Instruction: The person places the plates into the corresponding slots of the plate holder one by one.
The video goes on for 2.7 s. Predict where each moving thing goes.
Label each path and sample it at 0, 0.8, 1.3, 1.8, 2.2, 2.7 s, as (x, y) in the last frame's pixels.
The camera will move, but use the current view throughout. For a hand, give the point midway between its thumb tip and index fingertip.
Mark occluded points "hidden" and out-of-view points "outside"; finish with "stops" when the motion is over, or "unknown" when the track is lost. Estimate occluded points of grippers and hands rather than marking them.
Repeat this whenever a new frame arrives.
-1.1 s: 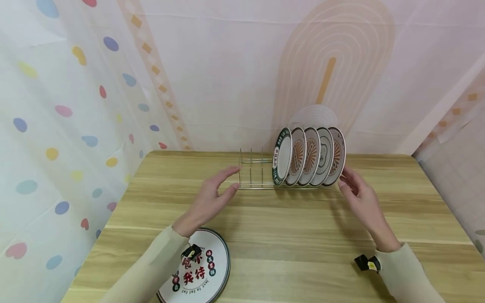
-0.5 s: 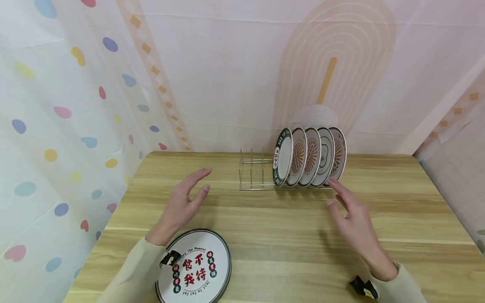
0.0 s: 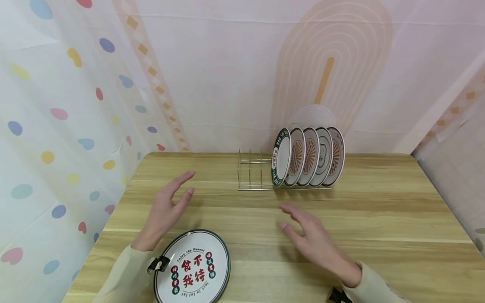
white plate with red Chinese characters: (192, 268) (192, 268) (194, 270) (200, 270) (209, 265) hidden
left hand: (183, 181) (165, 184) (163, 186) (163, 185) (173, 180) unknown
right hand: (267, 212) (217, 239) (209, 245) (214, 244) (222, 241) unknown

